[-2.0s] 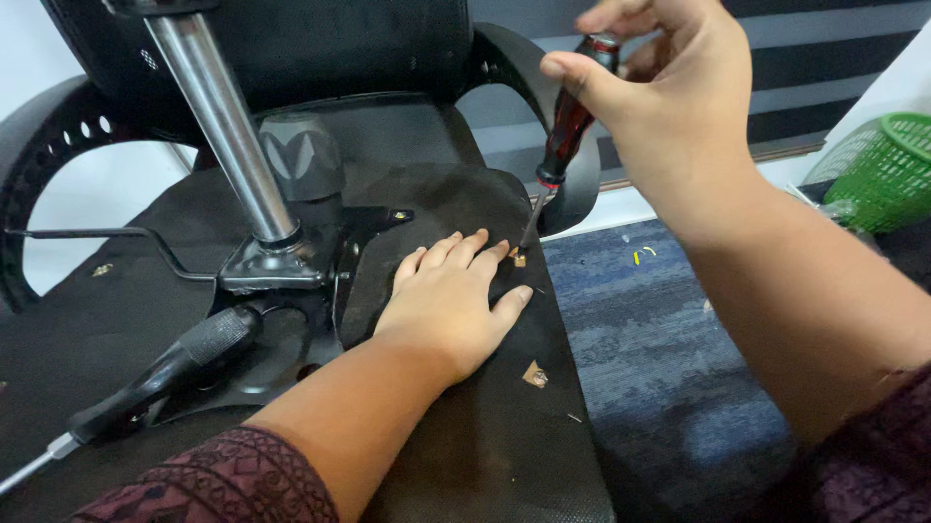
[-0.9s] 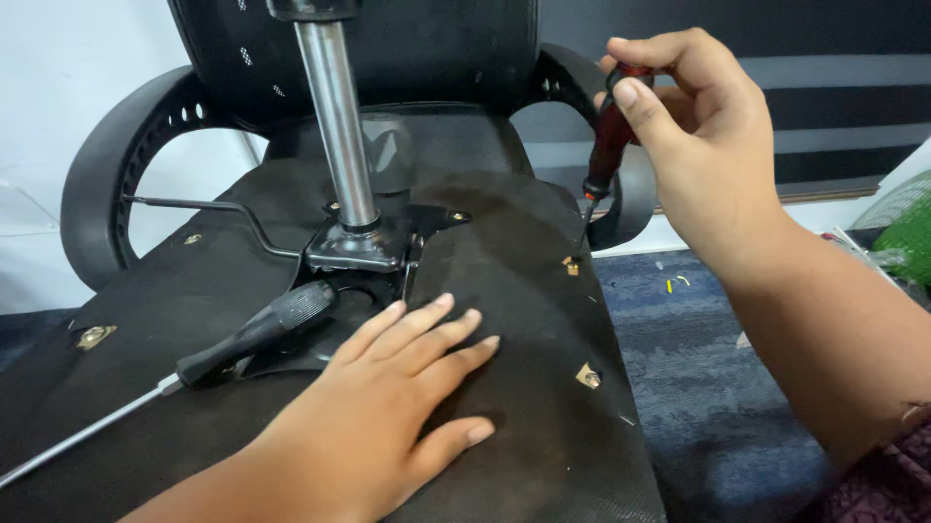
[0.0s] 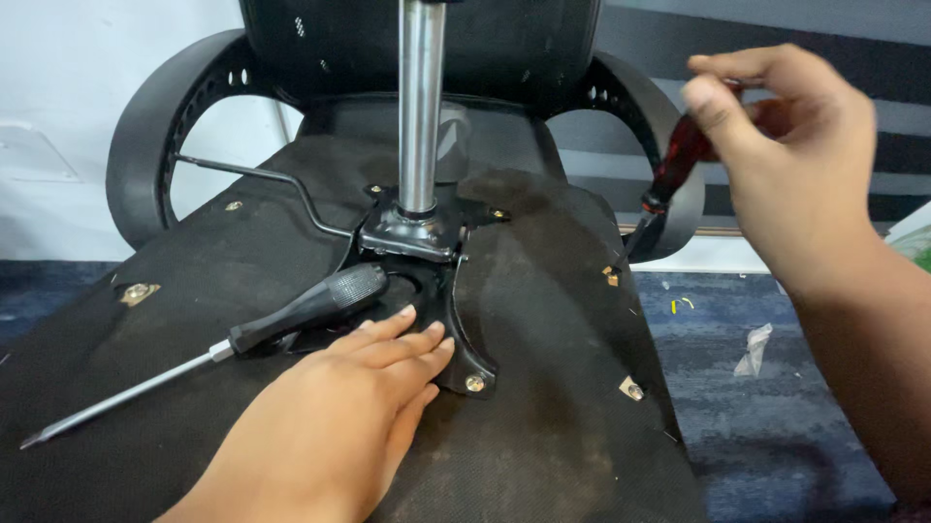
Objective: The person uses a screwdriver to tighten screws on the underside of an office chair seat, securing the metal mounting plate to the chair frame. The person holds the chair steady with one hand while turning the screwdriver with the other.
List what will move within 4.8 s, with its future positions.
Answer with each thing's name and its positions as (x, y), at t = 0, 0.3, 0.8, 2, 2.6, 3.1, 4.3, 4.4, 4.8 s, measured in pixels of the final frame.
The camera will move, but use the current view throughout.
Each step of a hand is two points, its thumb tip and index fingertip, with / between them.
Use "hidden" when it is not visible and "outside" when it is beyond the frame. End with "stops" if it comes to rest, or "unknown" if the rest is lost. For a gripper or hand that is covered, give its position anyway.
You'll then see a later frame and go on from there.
red and black screwdriver: (669, 177) (664, 179) (664, 176) (669, 173) (685, 173) (694, 178) (703, 176) (693, 167) (700, 174)
left hand: (427, 399)/(446, 351) (423, 397)/(438, 358) (427, 398)/(436, 357) (564, 422)/(562, 341) (460, 342)/(492, 274) (464, 345)/(492, 291) (461, 340)/(485, 297) stops
right hand: (699, 97)/(701, 77) (684, 118)/(684, 79) (681, 110)/(683, 67) (713, 76)/(730, 66) (711, 90)/(723, 110) (726, 93)/(745, 92) (743, 80)/(772, 105) (771, 60)/(752, 72) (769, 83)/(767, 66)

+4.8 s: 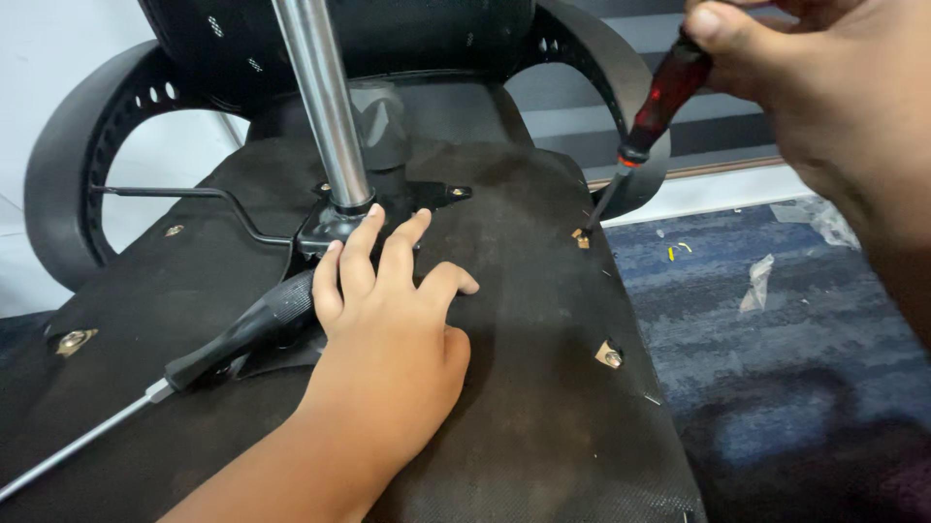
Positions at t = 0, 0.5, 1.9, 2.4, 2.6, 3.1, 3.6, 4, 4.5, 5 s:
red and black screwdriver: (649, 125) (659, 114) (630, 120) (660, 132) (667, 140) (556, 169) (476, 187) (498, 210) (515, 238) (538, 224)
left hand: (441, 338)/(463, 290) (441, 331)/(461, 285) (449, 340)/(466, 293) (443, 337)/(462, 292) (442, 335)/(462, 289) (496, 303)/(504, 281) (432, 276)/(442, 302) (446, 281)/(446, 301) (441, 347)/(440, 300) (282, 407)/(158, 310)
right hand: (701, 18)/(697, 0) (716, 11)/(708, 24) (662, 25)/(666, 17) (692, 40)/(722, 40) (705, 46)/(729, 62) (597, 31)/(614, 57) (585, 247)/(588, 242) (565, 251)/(580, 240) (513, 190)/(521, 230) (541, 189)/(534, 220)

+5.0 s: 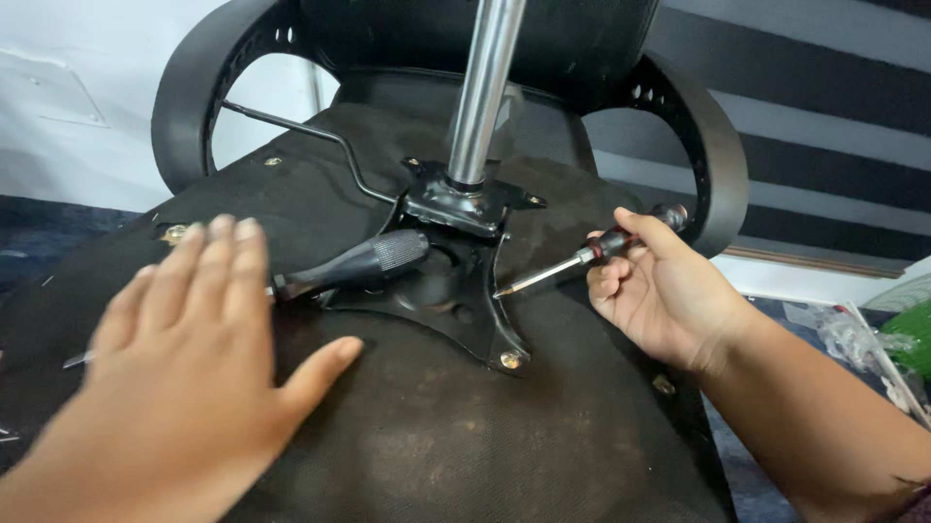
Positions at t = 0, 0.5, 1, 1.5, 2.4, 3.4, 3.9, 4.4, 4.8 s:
red and black screwdriver: (608, 244) (608, 244) (604, 245) (602, 244) (599, 249) (603, 245) (630, 244) (786, 191) (629, 215)
left hand: (331, 347)/(242, 221) (160, 415)/(43, 324) (96, 335)/(85, 326) (196, 254)/(195, 247) (493, 502)/(509, 432) (638, 513)/(695, 458) (522, 366)/(530, 322) (570, 402)/(560, 365) (521, 318)/(514, 254)
right hand: (621, 212)/(606, 239) (620, 209)/(606, 239) (618, 209)/(610, 241) (619, 209)/(612, 240) (618, 213)/(614, 244) (620, 207)/(606, 241) (638, 210)/(632, 236) (731, 170)/(754, 166) (592, 215)/(603, 194)

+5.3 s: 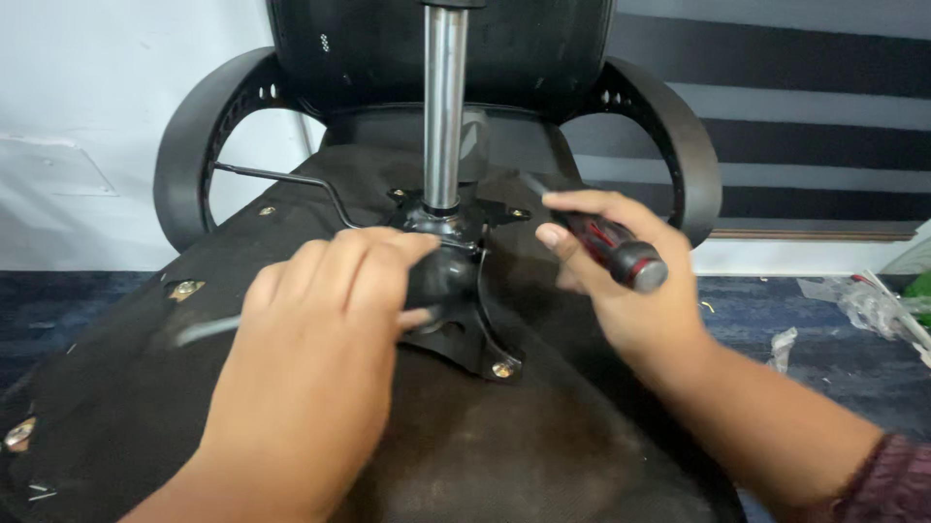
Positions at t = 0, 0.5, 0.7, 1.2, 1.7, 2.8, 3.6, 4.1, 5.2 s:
red and black screwdriver: (594, 235) (567, 180) (552, 221) (660, 219) (630, 206) (616, 211) (617, 288) (693, 322) (694, 425)
black flathead screwdriver: (332, 305) (443, 158) (456, 151) (627, 191) (596, 195) (590, 196) (579, 273) (671, 300) (646, 419)
black chair seat with mounting plate and gas cylinder: (431, 276) (431, 276) (431, 276) (431, 276) (431, 276) (410, 295) (420, 282) (427, 289) (355, 285)
left hand: (409, 312)/(419, 242) (471, 218)/(451, 59) (472, 233)/(443, 71) (483, 395)/(499, 340) (493, 403)/(497, 375) (503, 429)/(462, 382) (148, 370)/(77, 326) (131, 359)/(119, 397) (10, 139)/outside
right hand: (546, 244)/(551, 210) (539, 234)/(485, 83) (484, 257)/(474, 172) (606, 226)/(622, 236) (597, 228)/(622, 227) (578, 229)/(591, 228) (586, 306)/(615, 316) (631, 324)/(632, 336) (637, 407)/(675, 431)

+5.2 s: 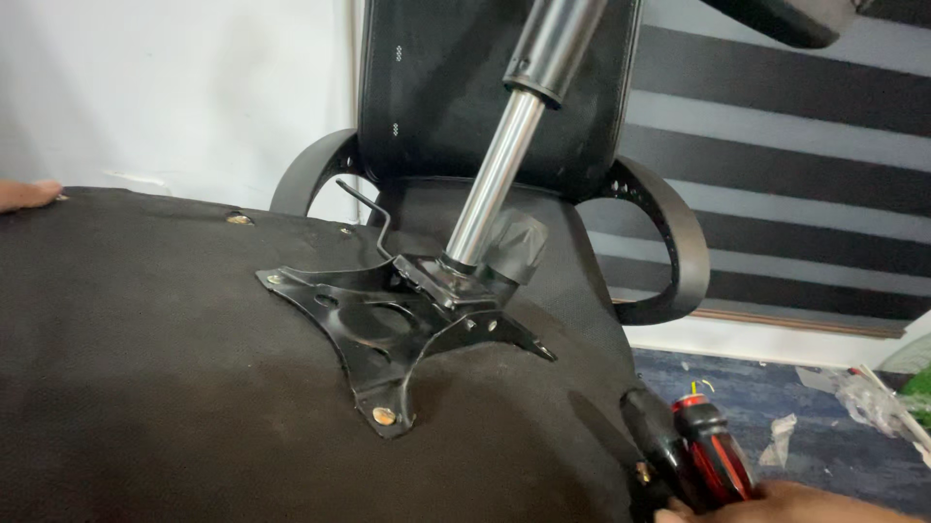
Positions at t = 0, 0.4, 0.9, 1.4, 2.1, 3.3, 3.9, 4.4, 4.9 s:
red and black screwdriver: (724, 472) (727, 347) (632, 331) (691, 371) (882, 450) (685, 281) (595, 353) (643, 314) (667, 282)
black flathead screwdriver: (676, 465) (684, 322) (609, 323) (666, 350) (844, 429) (647, 246) (549, 324) (496, 249) (497, 388)
black chair seat with mounting plate and gas cylinder: (407, 320) (401, 313) (401, 332) (411, 341) (432, 357) (447, 352) stops
left hand: (124, 177)/(73, 178) (315, 193)/(276, 173) (517, 184)/(485, 169) (515, 169)/(491, 181) (487, 161)/(476, 189) (478, 263)/(456, 263) (521, 229)/(490, 240) (526, 259)/(521, 240) (481, 444)/(488, 378)
right hand: (668, 451)/(704, 479) (668, 369)/(705, 380) (597, 346)/(601, 361) (646, 380)/(664, 400) (761, 436)/(806, 446) (659, 193)/(619, 213) (554, 282)/(517, 345) (627, 251)/(616, 289) (687, 224)/(673, 252)

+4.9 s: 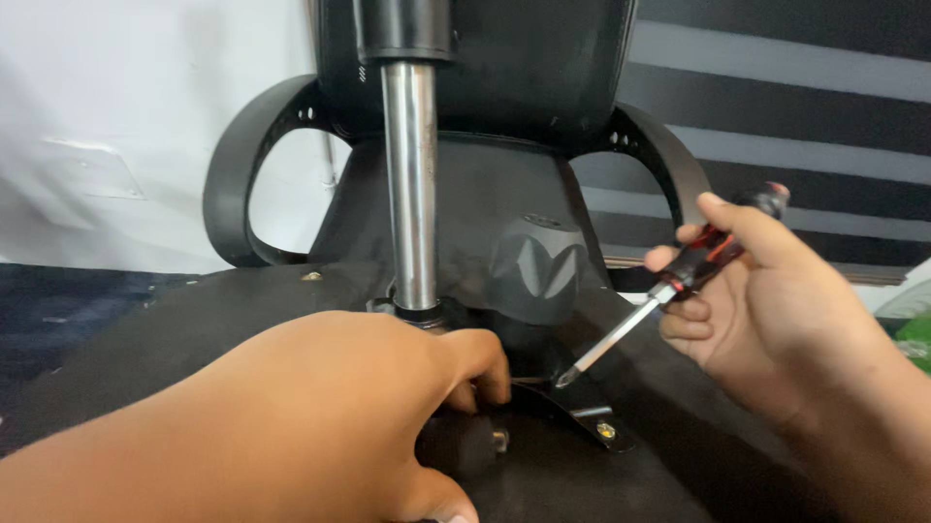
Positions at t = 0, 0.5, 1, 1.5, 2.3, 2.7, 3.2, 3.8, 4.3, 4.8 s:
red and black screwdriver: (687, 273) (671, 255) (652, 263) (659, 258) (661, 260) (665, 255) (680, 245) (673, 247) (674, 256) (670, 256)
black flathead screwdriver: (463, 443) (462, 435) (455, 410) stops
left hand: (443, 515)/(461, 412) (474, 493)/(474, 418) (473, 431)/(511, 402) (475, 431)/(519, 405) (476, 426)/(513, 396) (484, 420)/(522, 394) (622, 467)/(597, 423) (576, 421)/(594, 412) (558, 418)/(578, 411) (563, 417)/(575, 411)
right hand: (714, 201)/(694, 237) (717, 193)/(669, 199) (668, 203)/(633, 213) (676, 199)/(642, 201) (682, 196)/(648, 200) (685, 192)/(652, 192) (696, 177)/(668, 183) (700, 182)/(667, 190) (696, 190)/(663, 201) (699, 193)/(652, 186)

